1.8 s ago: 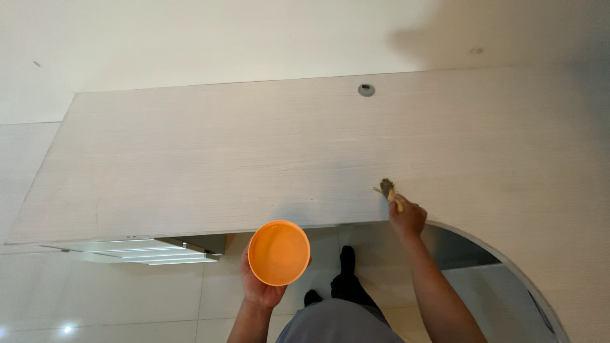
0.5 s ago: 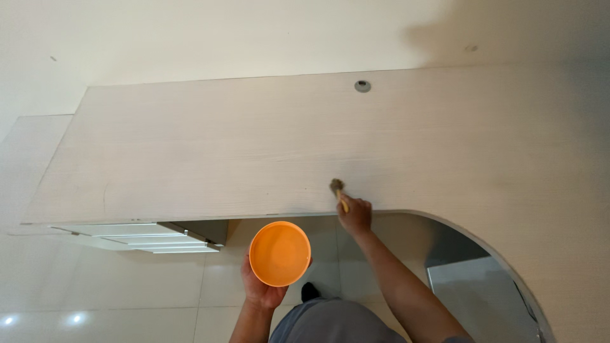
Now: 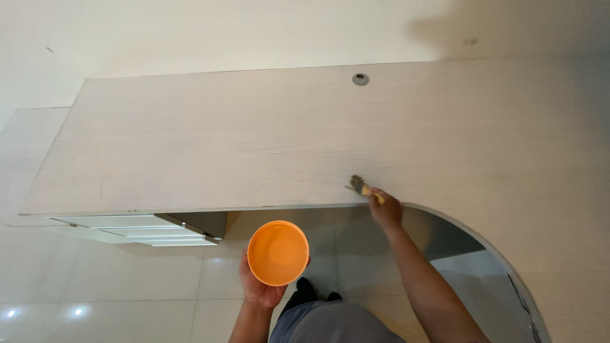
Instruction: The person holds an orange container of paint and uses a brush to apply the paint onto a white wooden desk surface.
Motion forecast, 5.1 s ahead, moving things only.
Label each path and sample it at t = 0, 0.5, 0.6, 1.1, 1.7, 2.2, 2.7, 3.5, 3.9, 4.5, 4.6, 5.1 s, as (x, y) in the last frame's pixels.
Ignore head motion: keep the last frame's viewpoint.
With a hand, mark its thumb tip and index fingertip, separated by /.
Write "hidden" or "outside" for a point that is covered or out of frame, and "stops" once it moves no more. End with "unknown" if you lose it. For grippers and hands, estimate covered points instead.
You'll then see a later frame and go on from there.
orange plastic container: (278, 252) (287, 245) (287, 242) (287, 234) (327, 213) (345, 200) (342, 196) (316, 185) (289, 195) (267, 228) (266, 232) (271, 237)
wooden-handled paintbrush: (367, 191) (345, 197) (335, 199) (394, 200) (406, 193) (394, 177) (416, 167) (421, 144) (386, 176) (405, 195) (398, 199) (363, 200)
left hand: (251, 245)/(274, 234) (258, 235)/(282, 225) (259, 234)/(282, 223) (258, 224)/(282, 213) (297, 195)/(321, 187) (314, 180)/(342, 176) (313, 178)/(341, 170) (288, 172)/(309, 164) (260, 186)/(279, 177) (238, 221)/(257, 211) (238, 226)/(256, 216) (242, 229)/(262, 219)
right hand: (370, 194)/(370, 191) (344, 207)/(346, 198) (335, 208)/(337, 200) (397, 203)/(398, 198) (427, 180)/(417, 185) (403, 162)/(401, 170) (447, 144)/(432, 157) (459, 138)/(439, 143) (400, 175)/(391, 175) (405, 199)/(409, 196) (395, 205)/(397, 199) (366, 204)/(367, 199)

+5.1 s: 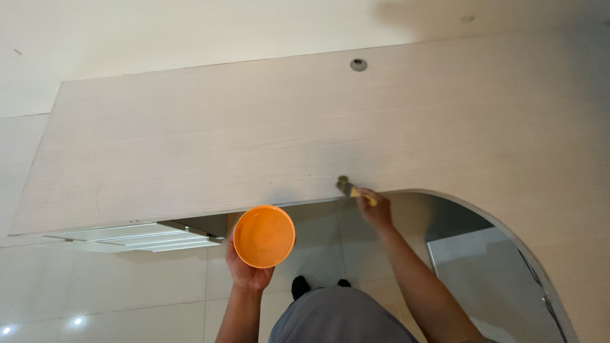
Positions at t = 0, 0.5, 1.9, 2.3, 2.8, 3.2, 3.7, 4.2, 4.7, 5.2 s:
orange plastic container: (264, 236) (261, 235) (269, 202) (270, 189) (261, 178) (264, 174) (267, 170) (269, 166) (266, 164) (271, 160)
wooden-handled paintbrush: (356, 191) (374, 190) (362, 172) (361, 175) (373, 165) (359, 164) (362, 158) (341, 156) (375, 147) (328, 148)
left hand: (234, 230)/(254, 219) (233, 226)/(252, 216) (241, 196)/(260, 184) (243, 183)/(262, 173) (235, 171)/(253, 161) (238, 166)/(256, 156) (241, 163)/(260, 154) (242, 158)/(263, 147) (239, 157)/(258, 145) (244, 152)/(265, 141)
right hand: (359, 195)/(359, 190) (371, 198)/(374, 194) (366, 174)/(367, 171) (359, 183)/(362, 178) (377, 169)/(378, 166) (355, 172)/(359, 166) (367, 161)/(368, 158) (340, 162)/(343, 157) (377, 150)/(378, 148) (332, 152)/(333, 148)

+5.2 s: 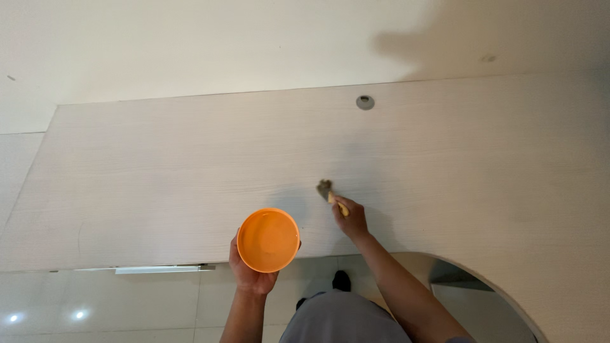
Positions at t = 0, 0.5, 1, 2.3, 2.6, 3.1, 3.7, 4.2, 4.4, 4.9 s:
orange plastic container: (268, 240) (267, 237) (271, 233) (264, 228) stops
wooden-handled paintbrush: (332, 197) (388, 185) (326, 183) (382, 172) (381, 174) (353, 174) (343, 167) (382, 159) (382, 159) (335, 154)
left hand: (238, 230)/(262, 219) (238, 228)/(261, 215) (242, 227)/(262, 214) (234, 220)/(256, 209) (234, 218)/(256, 206) stops
right hand: (337, 203)/(337, 197) (387, 188)/(391, 184) (330, 189)/(328, 185) (385, 177)/(387, 174) (378, 181)/(383, 176) (356, 181)/(358, 175) (339, 175)/(342, 170) (384, 165)/(386, 160) (380, 165)/(384, 159) (340, 161)/(339, 155)

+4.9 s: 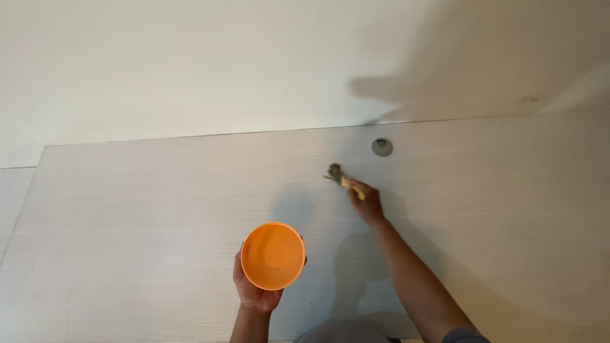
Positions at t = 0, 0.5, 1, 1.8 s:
wooden-handled paintbrush: (345, 181) (356, 175) (370, 162) (376, 149)
right hand: (349, 188)/(349, 181) (353, 181)/(355, 175) (372, 167)/(374, 161) (376, 150)/(376, 146)

